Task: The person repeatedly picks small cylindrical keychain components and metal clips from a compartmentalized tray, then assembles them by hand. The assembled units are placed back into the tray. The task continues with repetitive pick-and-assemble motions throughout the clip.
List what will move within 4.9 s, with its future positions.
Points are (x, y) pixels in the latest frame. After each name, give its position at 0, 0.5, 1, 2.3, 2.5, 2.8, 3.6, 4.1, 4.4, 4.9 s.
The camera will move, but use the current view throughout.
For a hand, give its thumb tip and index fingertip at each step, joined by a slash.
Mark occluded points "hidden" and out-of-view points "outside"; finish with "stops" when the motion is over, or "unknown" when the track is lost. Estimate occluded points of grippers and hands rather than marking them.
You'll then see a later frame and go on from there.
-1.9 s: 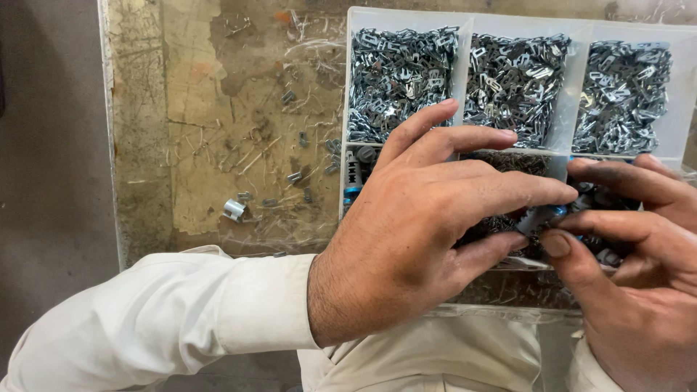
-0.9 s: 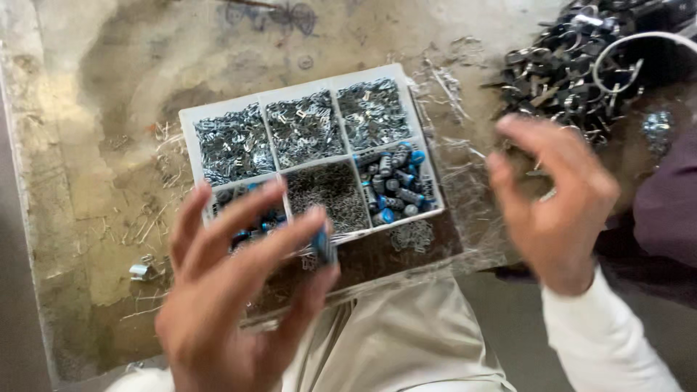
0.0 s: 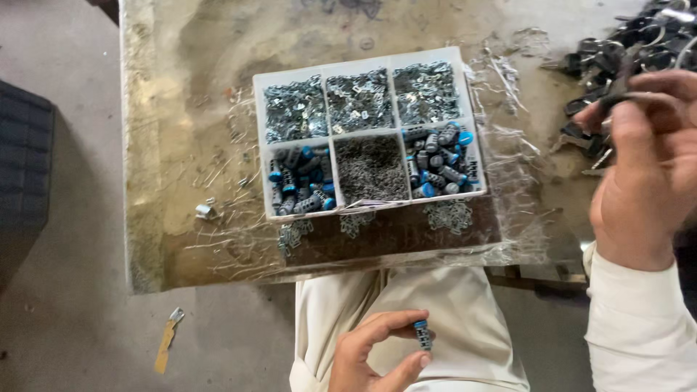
grey lock cylinder with blue cap: (423, 335) (420, 330) (408, 304) (402, 288) (401, 290) (399, 291) (316, 286) (362, 286) (375, 287) (383, 291)
black-headed keys on a ring: (619, 100) (451, 180) (460, 187) stops
left hand: (423, 357)/(419, 316) (422, 354)/(416, 312) (413, 324)/(407, 285) (407, 310)/(398, 267) (404, 311)/(399, 265) (403, 313)/(399, 268) (324, 303)/(310, 272) (369, 306)/(357, 269) (379, 306)/(371, 266) (388, 312)/(380, 272)
right hand: (611, 118)/(609, 96) (440, 183)/(441, 163) (452, 253)/(452, 233) (422, 293)/(428, 280) (415, 294)/(418, 280) (417, 291)/(420, 276) (336, 270)/(330, 253) (385, 290)/(387, 274) (385, 288)/(388, 276) (429, 253)/(427, 236)

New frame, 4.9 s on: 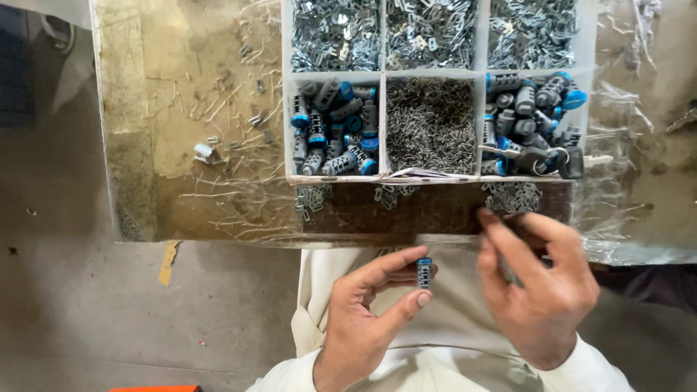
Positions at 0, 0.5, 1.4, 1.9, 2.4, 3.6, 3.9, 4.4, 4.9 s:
grey lock cylinder with blue cap: (424, 273) (431, 273) (435, 277) (428, 278) (334, 253) (340, 254) (365, 264) (404, 268) (388, 263)
left hand: (427, 301)/(422, 251) (435, 300)/(430, 252) (437, 302)/(433, 253) (430, 303)/(428, 255) (343, 275)/(330, 235) (347, 275)/(335, 235) (372, 287)/(360, 243) (409, 294)/(401, 244) (395, 287)/(384, 241)
right hand: (490, 238)/(495, 219) (484, 244)/(493, 223) (451, 285)/(460, 271) (456, 282)/(451, 265) (358, 229)/(335, 195) (365, 247)/(355, 223) (388, 275)/(387, 256) (417, 275)/(419, 260) (419, 247)/(403, 221)

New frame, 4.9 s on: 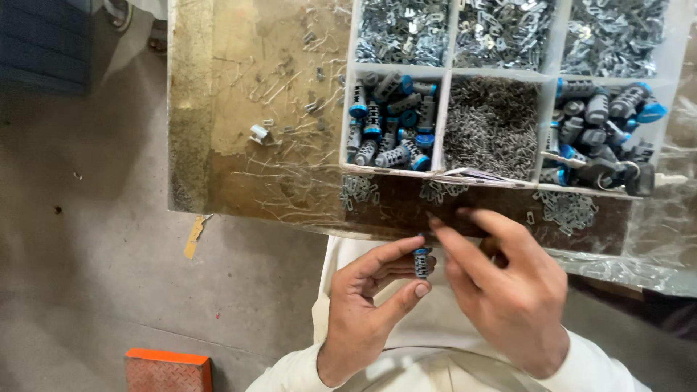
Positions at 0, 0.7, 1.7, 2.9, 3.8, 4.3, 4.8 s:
grey lock cylinder with blue cap: (420, 264) (427, 262) (452, 271) (451, 271) (471, 294) (453, 292) (452, 294)
black-headed keys on a ring: (619, 175) (619, 175) (619, 175) (619, 175) (619, 175) (619, 175) (537, 297)
left hand: (426, 288)/(418, 241) (433, 288)/(425, 240) (453, 297)/(451, 247) (455, 297)/(452, 248) (470, 311)/(465, 279) (447, 306)/(449, 281) (449, 311)/(447, 284)
right hand: (455, 250)/(443, 222) (458, 247)/(471, 223) (465, 287)/(474, 275) (477, 284)/(485, 269) (481, 280)/(492, 250) (663, 220)/outside (565, 295)/(552, 273)

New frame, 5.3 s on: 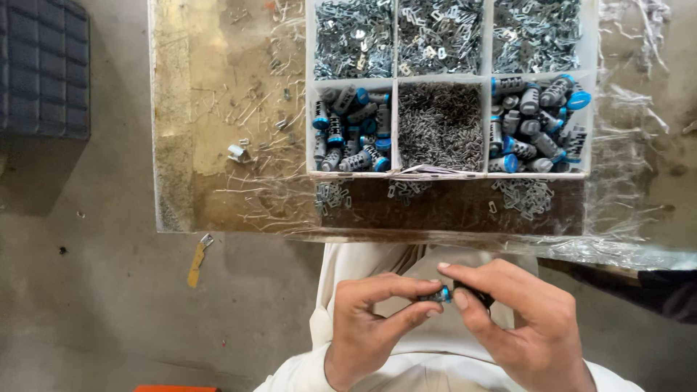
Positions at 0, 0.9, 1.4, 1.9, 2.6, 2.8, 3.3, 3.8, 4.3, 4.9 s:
grey lock cylinder with blue cap: hidden hidden (448, 272) (439, 271) (450, 112) (454, 120) (451, 124) (448, 128) (442, 110) (444, 105)
left hand: (434, 308)/(432, 278) (335, 143)/(336, 124) (428, 295)/(430, 273) (433, 282)/(428, 240) (444, 133)/(461, 80) (442, 147)/(459, 96) (440, 155)/(460, 102) (439, 161)/(459, 109) (435, 138)/(449, 84) (438, 139)/(449, 81)
right hand: (461, 298)/(455, 271) (473, 258)/(465, 231) (462, 279)/(448, 249) (442, 279)/(450, 258) (466, 149)/(472, 122) (476, 142)/(484, 119) (472, 139)/(484, 125) (470, 135)/(485, 131) (458, 155)/(465, 125) (474, 149)/(478, 133)

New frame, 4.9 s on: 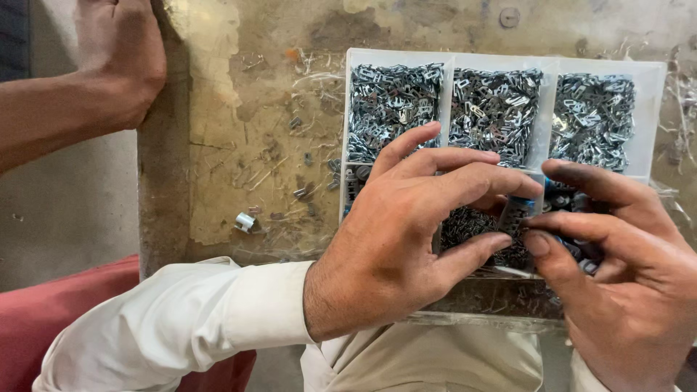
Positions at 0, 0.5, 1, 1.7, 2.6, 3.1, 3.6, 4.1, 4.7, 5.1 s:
grey lock cylinder with blue cap: (519, 209) (519, 216) (515, 216) (513, 209) (513, 222) (510, 227) (517, 220) (520, 230) (524, 227) (517, 214)
left hand: (504, 246)/(532, 184) (500, 250)/(535, 196) (494, 244)/(536, 196) (499, 242)/(531, 189) (498, 251)/(536, 202) (495, 250)/(543, 208) (499, 250)/(538, 200) (501, 258)/(542, 211) (505, 257)/(544, 207) (494, 238)/(532, 184)
right hand: (530, 239)/(536, 217) (526, 238)/(536, 220) (522, 230)/(535, 209) (531, 230)/(541, 219) (533, 235)/(543, 234) (527, 233)/(542, 231) (532, 240)/(540, 230) (534, 239)/(542, 224) (529, 245)/(544, 224) (542, 228)/(548, 218)

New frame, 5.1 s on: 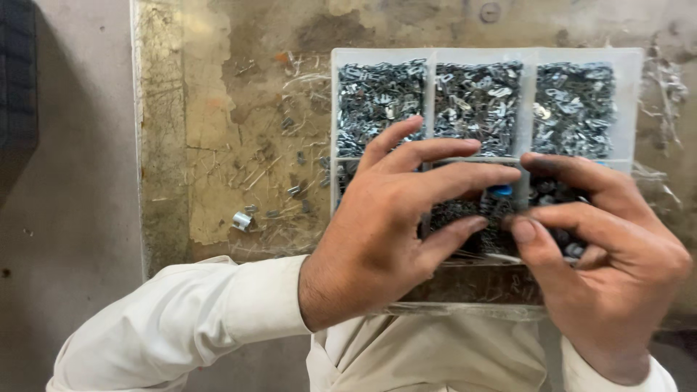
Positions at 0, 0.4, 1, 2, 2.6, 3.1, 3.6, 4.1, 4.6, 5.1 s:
grey lock cylinder with blue cap: (497, 204) (516, 328) outside outside (466, 373) (352, 331) (376, 319) (418, 337) (428, 344) (410, 340)
black-headed keys on a ring: hidden hidden outside (600, 250) (601, 240) stops
left hand: (478, 228)/(508, 175) (501, 345)/(531, 314) outside/(474, 368) outside/(492, 370) outside/(467, 348) (363, 354)/(349, 311) (384, 343)/(372, 297) (427, 366)/(417, 311) (433, 371)/(428, 319) (410, 365)/(404, 316)
right hand: (525, 220)/(531, 211) outside outside (622, 280)/(648, 276) (580, 347)/(594, 335) (386, 315)/(371, 288) (417, 322)/(415, 310) (448, 351)/(456, 336) (444, 343)/(446, 330) (427, 334)/(427, 318)

